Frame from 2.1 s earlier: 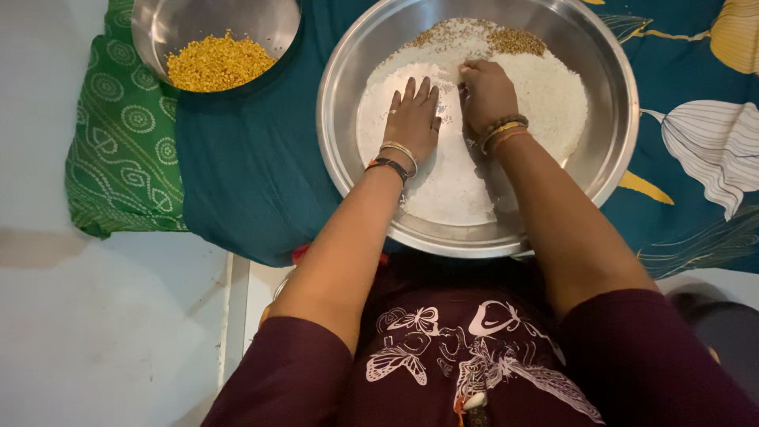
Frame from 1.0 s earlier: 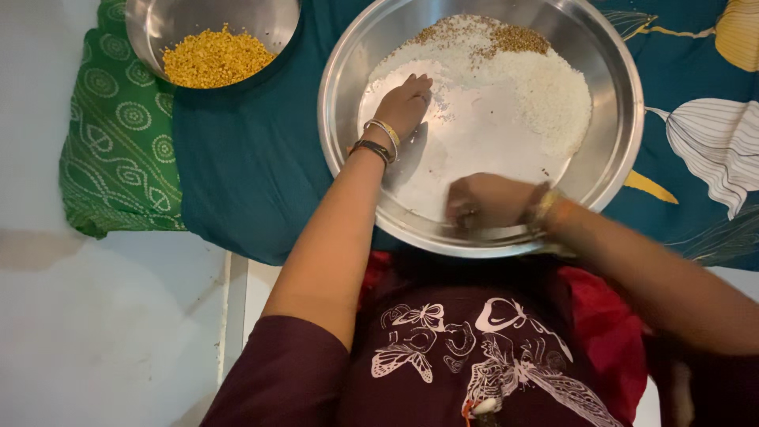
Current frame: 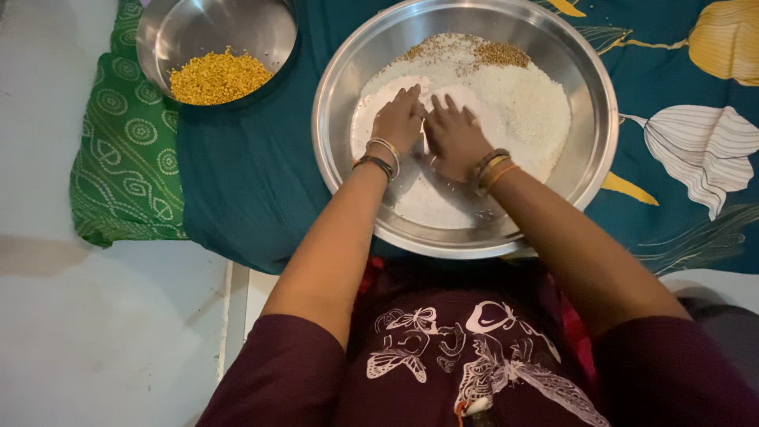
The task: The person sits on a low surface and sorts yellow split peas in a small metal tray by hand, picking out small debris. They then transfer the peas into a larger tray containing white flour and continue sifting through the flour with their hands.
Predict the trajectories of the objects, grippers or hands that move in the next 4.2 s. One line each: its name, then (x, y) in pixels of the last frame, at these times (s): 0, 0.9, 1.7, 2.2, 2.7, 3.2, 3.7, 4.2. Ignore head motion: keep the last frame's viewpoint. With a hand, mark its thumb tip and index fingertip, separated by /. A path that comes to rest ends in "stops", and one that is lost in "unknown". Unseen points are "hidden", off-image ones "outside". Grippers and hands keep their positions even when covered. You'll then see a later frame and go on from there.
small steel tray of yellow split peas: (217, 42) (217, 42) (217, 42) (221, 36) (219, 36) (226, 40) (257, 16) (428, 51)
left hand: (413, 114)/(417, 85) (411, 110)/(424, 88) (368, 66)/(361, 48) (247, 69)/(263, 67) (245, 82)/(262, 86) (250, 79)/(258, 80) (275, 57)/(282, 59) (400, 111)/(402, 112)
right hand: (425, 158)/(428, 107) (409, 169)/(417, 119) (406, 170)/(416, 120) (407, 168)/(416, 119) (407, 167)/(417, 120) (406, 167)/(415, 120) (411, 167)/(417, 120) (504, 63)/(475, 64)

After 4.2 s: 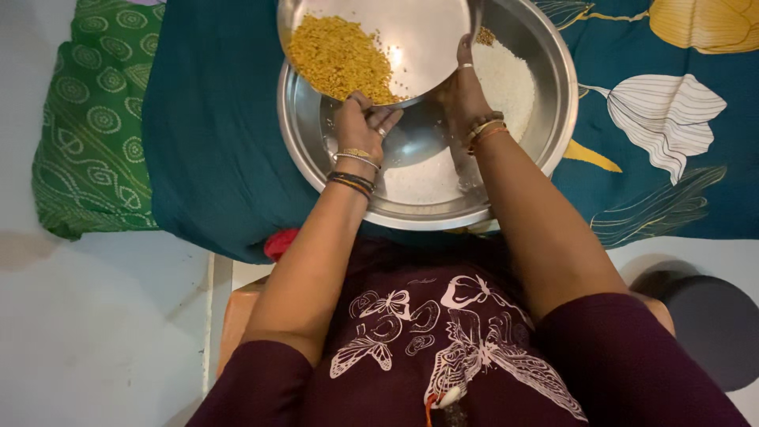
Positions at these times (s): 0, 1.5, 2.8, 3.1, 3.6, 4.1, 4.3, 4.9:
small steel tray of yellow split peas: (379, 30) (429, 54) (663, 24) outside outside hidden hidden hidden
left hand: (362, 95)/(365, 96) (349, 85)/(357, 77) (492, 173)/(482, 124) (494, 177)/(485, 124) (495, 176)/(488, 121) (454, 171)/(440, 97) (424, 164)/(397, 93) (410, 176)/(384, 82)
right hand: (466, 40)/(440, 41) (496, 109)/(490, 92) (671, 84)/(665, 69) outside outside (484, 88)/(477, 64) (424, 98)/(418, 70) (450, 77)/(436, 56)

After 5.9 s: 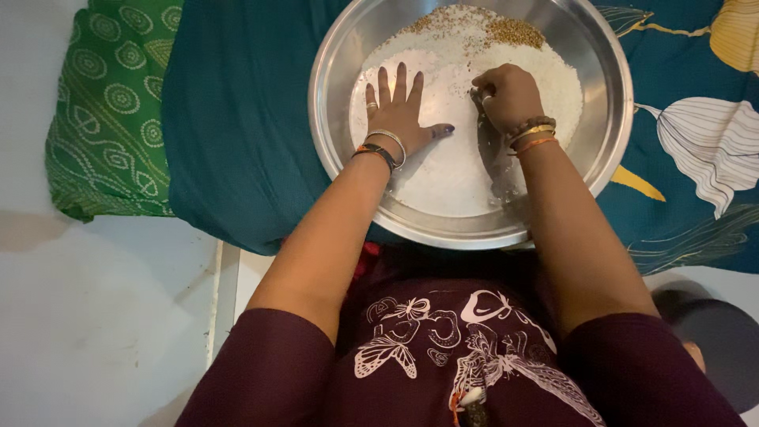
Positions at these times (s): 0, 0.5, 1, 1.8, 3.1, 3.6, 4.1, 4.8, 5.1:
left hand: (452, 133)/(418, 73) (441, 114)/(418, 72) (432, 110)/(418, 71) (423, 109)/(417, 71) (429, 109)/(417, 70) (430, 110)/(418, 71) (430, 111)/(418, 73) (432, 115)/(417, 74) (434, 115)/(417, 75)
right hand: (487, 92)/(477, 83) (489, 98)/(474, 91) (492, 94)/(483, 89) (480, 93)/(481, 89) (472, 92)/(476, 89) (472, 87)/(478, 84) (482, 77)/(490, 78) (481, 84)/(481, 78) (484, 83)/(483, 78)

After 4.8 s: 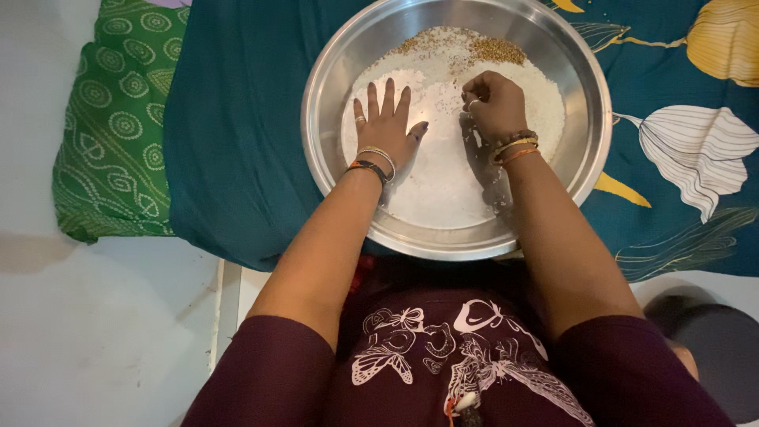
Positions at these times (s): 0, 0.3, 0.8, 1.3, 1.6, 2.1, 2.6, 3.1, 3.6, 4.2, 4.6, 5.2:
right hand: (469, 96)/(468, 91) (471, 95)/(470, 90) (494, 71)/(494, 70) (509, 66)/(503, 47) (462, 92)/(456, 79) (473, 96)/(464, 87) (470, 108)/(456, 101) (470, 111)/(457, 106) (464, 111)/(460, 107) (474, 113)/(465, 107) (472, 119)/(472, 109) (503, 158)/(505, 158)

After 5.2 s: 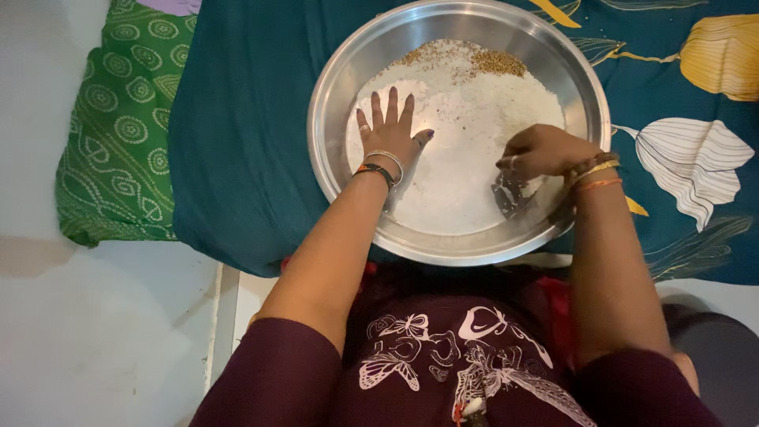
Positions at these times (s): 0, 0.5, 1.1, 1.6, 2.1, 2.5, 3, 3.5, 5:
left hand: (431, 133)/(411, 96) (431, 134)/(411, 97) (431, 134)/(411, 97) (432, 133)/(413, 97) (433, 134)/(414, 97) (432, 133)/(412, 96) (432, 133)/(413, 96) (415, 129)/(412, 97) (421, 131)/(413, 97)
right hand: (505, 165)/(506, 165) (511, 134)/(513, 129) (509, 115)/(510, 109) (504, 186)/(505, 181) (505, 111)/(507, 103) (478, 200)/(469, 190) (532, 172)/(534, 160) (437, 204)/(424, 181) (462, 165)/(444, 148)

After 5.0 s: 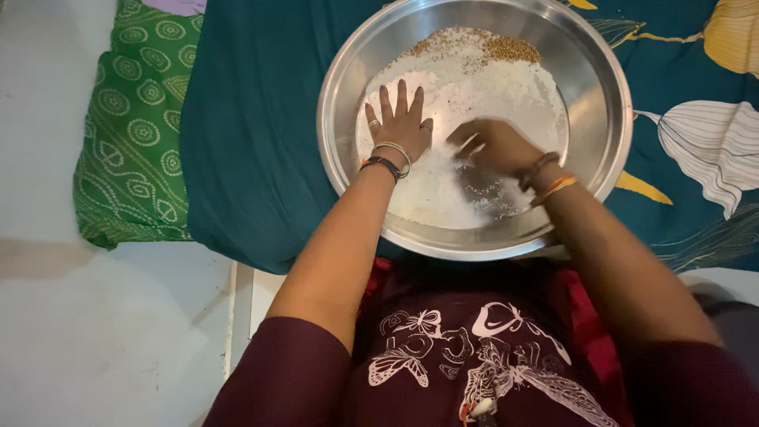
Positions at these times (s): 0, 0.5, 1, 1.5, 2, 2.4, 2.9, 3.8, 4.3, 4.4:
right hand: (470, 157)/(452, 140) (462, 108)/(454, 95) (470, 147)/(461, 136) (446, 174)/(441, 171) (495, 131)/(502, 130) (515, 115)/(516, 114) (490, 64)/(491, 63) (542, 86)/(541, 82) (529, 147)/(530, 142) (514, 144)/(503, 136)

